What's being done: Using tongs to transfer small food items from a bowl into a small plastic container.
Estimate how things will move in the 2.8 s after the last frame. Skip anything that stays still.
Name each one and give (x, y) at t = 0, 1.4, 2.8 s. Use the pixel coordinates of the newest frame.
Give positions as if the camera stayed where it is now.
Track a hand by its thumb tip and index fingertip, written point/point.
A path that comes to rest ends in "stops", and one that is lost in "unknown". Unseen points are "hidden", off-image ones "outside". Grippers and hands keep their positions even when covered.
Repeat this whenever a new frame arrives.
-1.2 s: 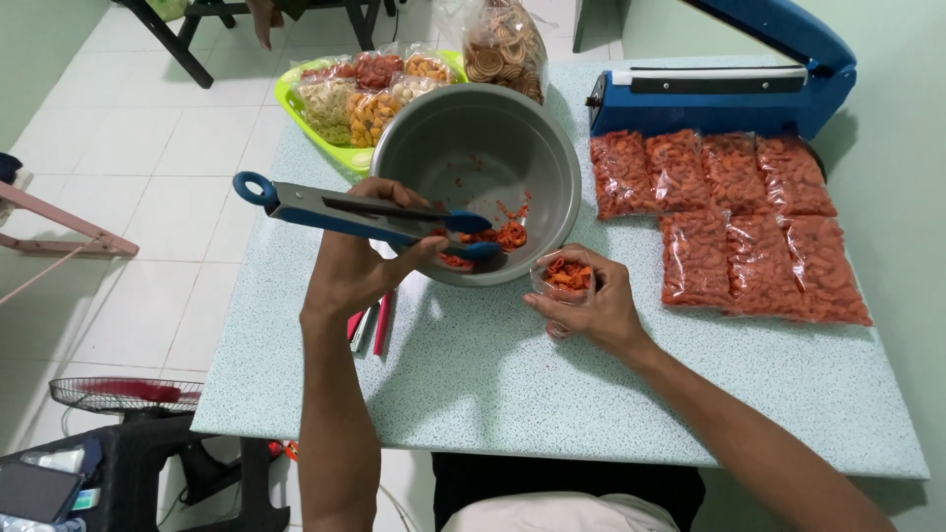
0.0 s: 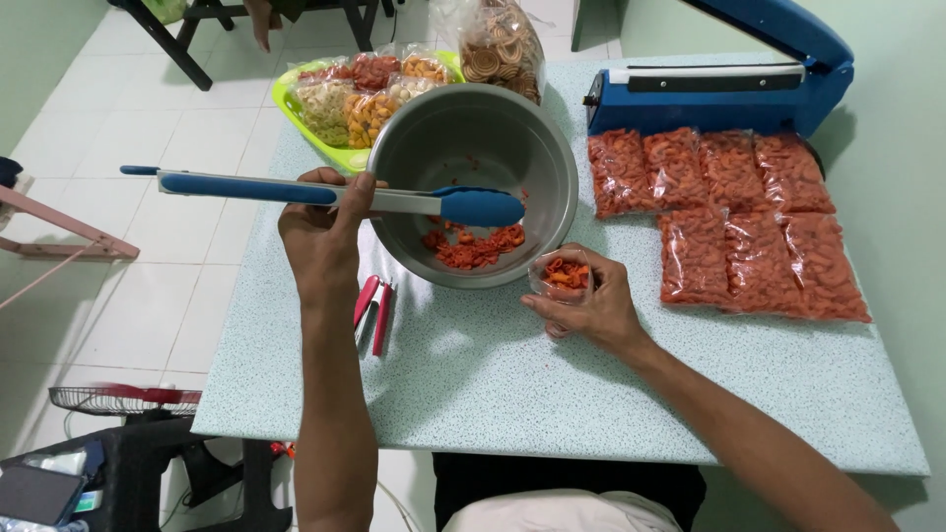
blue and steel kitchen tongs: (333, 197) (363, 215) (441, 125)
left hand: (368, 178)/(353, 172) (419, 213)/(394, 195) (445, 195)/(491, 119)

